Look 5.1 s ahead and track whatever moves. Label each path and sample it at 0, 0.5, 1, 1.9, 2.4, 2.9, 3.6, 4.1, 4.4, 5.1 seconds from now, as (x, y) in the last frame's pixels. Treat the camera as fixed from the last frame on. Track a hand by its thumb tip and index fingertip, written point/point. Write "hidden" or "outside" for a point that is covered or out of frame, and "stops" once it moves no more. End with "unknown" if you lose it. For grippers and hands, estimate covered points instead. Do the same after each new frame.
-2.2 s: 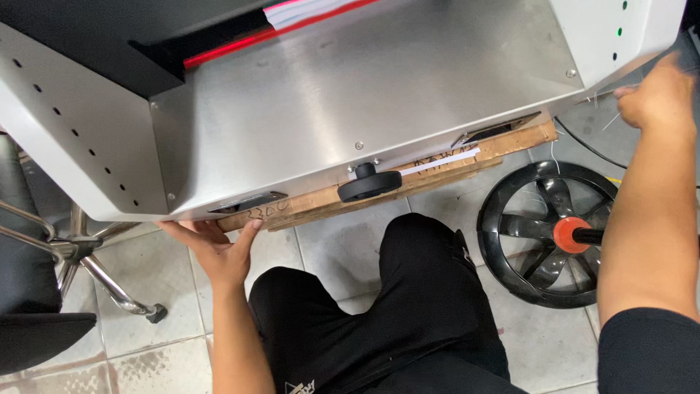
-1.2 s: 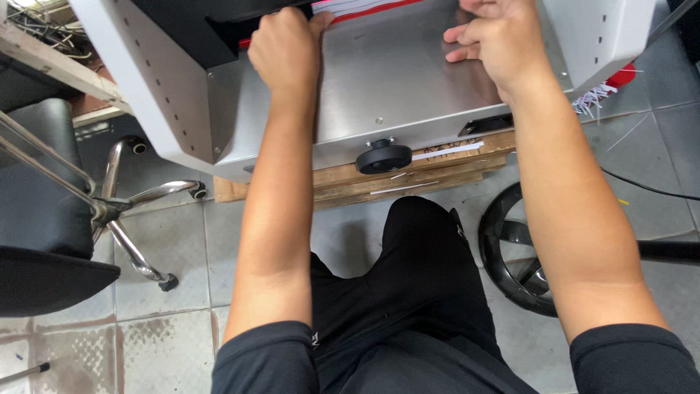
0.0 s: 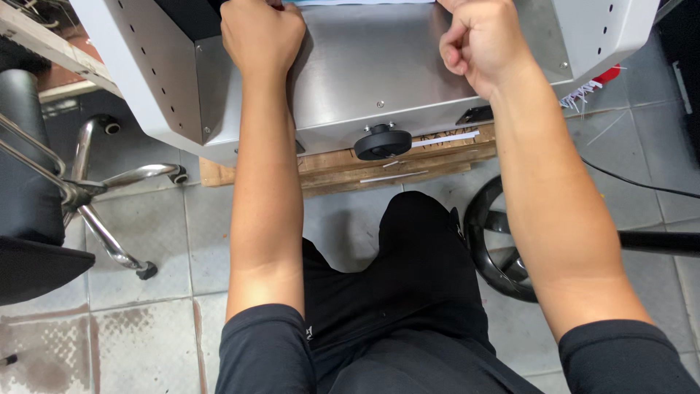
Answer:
stack of blue-covered booklets: (366, 2) (361, 25) (367, 63) hidden hidden hidden outside outside outside outside
left hand: (283, 6)/(275, 6) (293, 112)/(281, 110) (355, 199)/(353, 195) unknown
right hand: (456, 31)/outside (430, 137)/(450, 109) (413, 121)/(408, 130) unknown

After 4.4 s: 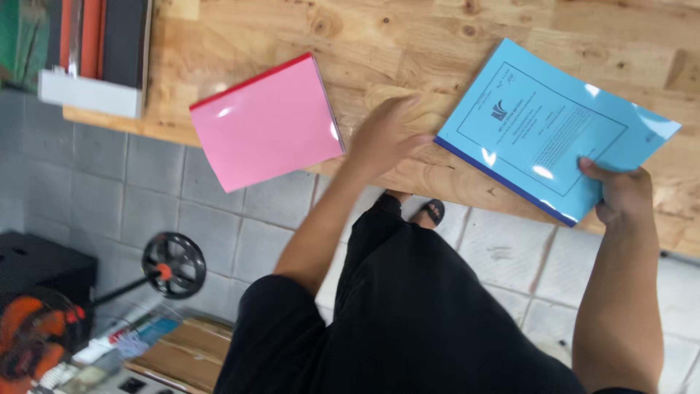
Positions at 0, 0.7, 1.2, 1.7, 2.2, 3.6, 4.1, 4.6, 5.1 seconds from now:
stack of pink booklets with red spines: (268, 120) (285, 114) (321, 144) (333, 186) (306, 270) outside (134, 362) (162, 367) (156, 383)
left hand: (417, 137)/(406, 96) (246, 145)/(248, 146) (238, 179)/(214, 181) (260, 195)/(245, 171) (245, 257)/(262, 226) outside outside (148, 373)/(160, 363) outside/(157, 390)
right hand: (582, 160)/(597, 142) (418, 166)/(422, 155) (375, 180)/(384, 177) (353, 220)/(366, 205) (290, 319)/(311, 313) outside (106, 362)/(114, 355) (128, 367)/(140, 360) (126, 380)/(137, 375)

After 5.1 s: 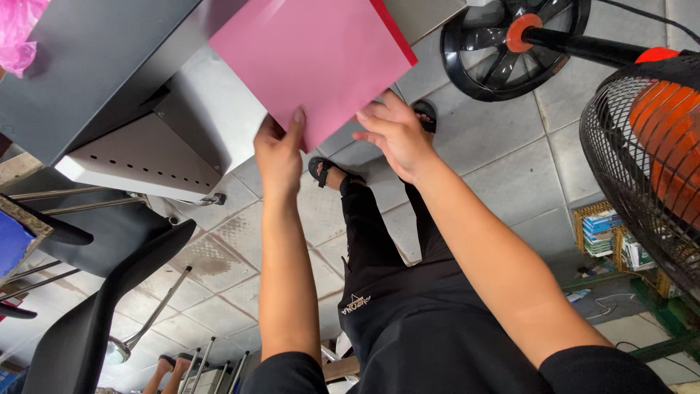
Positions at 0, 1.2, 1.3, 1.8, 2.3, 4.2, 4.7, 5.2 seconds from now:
stack of pink booklets with red spines: (314, 57) (270, 27) (266, 17) outside outside outside outside outside
left hand: (299, 109)/(299, 109) (272, 88)/(242, 74) (262, 73)/(230, 59) (225, 16)/(191, 1) outside/(192, 19) outside/(186, 8) stops
right hand: (363, 111)/(357, 88) (365, 11)/outside outside outside outside outside outside outside

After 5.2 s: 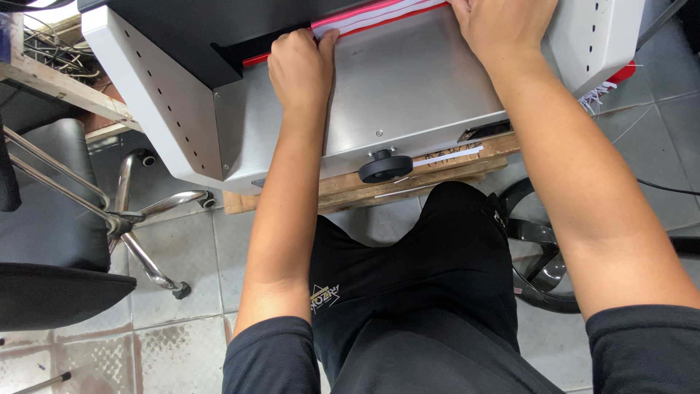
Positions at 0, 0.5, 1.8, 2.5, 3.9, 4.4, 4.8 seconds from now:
stack of pink booklets with red spines: (378, 14) (372, 16) (340, 29) stops
left hand: (336, 32)/(312, 51) (334, 36)/(316, 46) (305, 170)/(273, 158) (279, 176)/(211, 169) (282, 176)/(211, 171) stops
right hand: outside/(482, 15) (469, 5)/(473, 18) (499, 128)/(580, 80) (497, 123)/(568, 84) (498, 126)/(564, 93) (498, 124)/(570, 88) (498, 122)/(566, 86)

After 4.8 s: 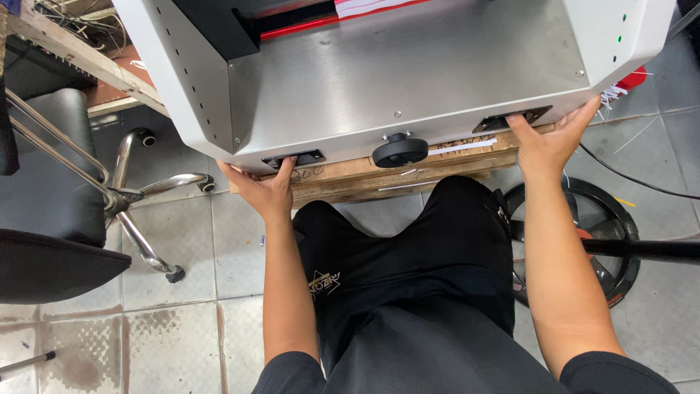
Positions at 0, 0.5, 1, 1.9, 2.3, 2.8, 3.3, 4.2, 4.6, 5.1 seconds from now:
left hand: (293, 154)/(220, 146) (292, 155)/(222, 147) (292, 156)/(220, 147) (293, 155)/(221, 146) (293, 154)/(221, 146) (293, 154)/(220, 147) (293, 154)/(221, 146) (302, 171)/(224, 145) (297, 169)/(227, 142) (297, 168)/(225, 140)
right hand: (511, 119)/(581, 86) (510, 119)/(581, 86) (510, 118)/(581, 86) (509, 118)/(584, 86) (511, 116)/(584, 86) (513, 122)/(580, 87) (512, 121)/(584, 86) (562, 102)/(586, 61) (458, 34)/(464, 24) (459, 57)/(459, 32)

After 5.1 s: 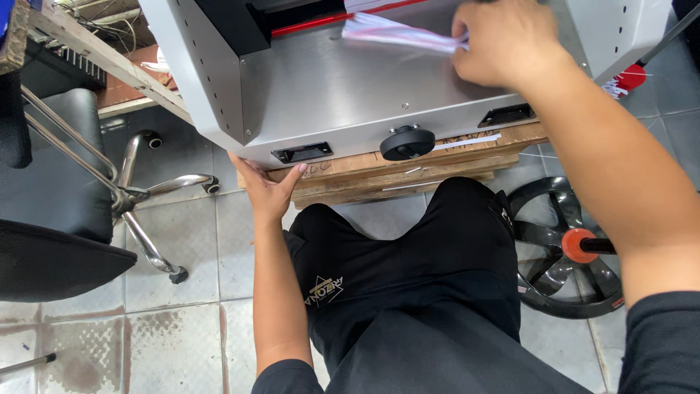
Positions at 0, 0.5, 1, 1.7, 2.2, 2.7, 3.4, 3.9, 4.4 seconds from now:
bunch of white and pink paper trimmings: (405, 35) (398, 42) (401, 65) (403, 75) (406, 72) (405, 61) stops
left hand: (304, 164)/(234, 136) (304, 164)/(237, 137) (302, 164)/(236, 137) (283, 172)/(219, 148) (455, 92)/(445, 41) (441, 66)/(420, 7) (441, 66)/(415, 4) (441, 70)/(422, 9) (441, 70)/(421, 12)
right hand: (463, 56)/(462, 33) (439, 48)/(456, 4) (440, 94)/(454, 65) (441, 96)/(448, 82) (461, 82)/(452, 66) unknown

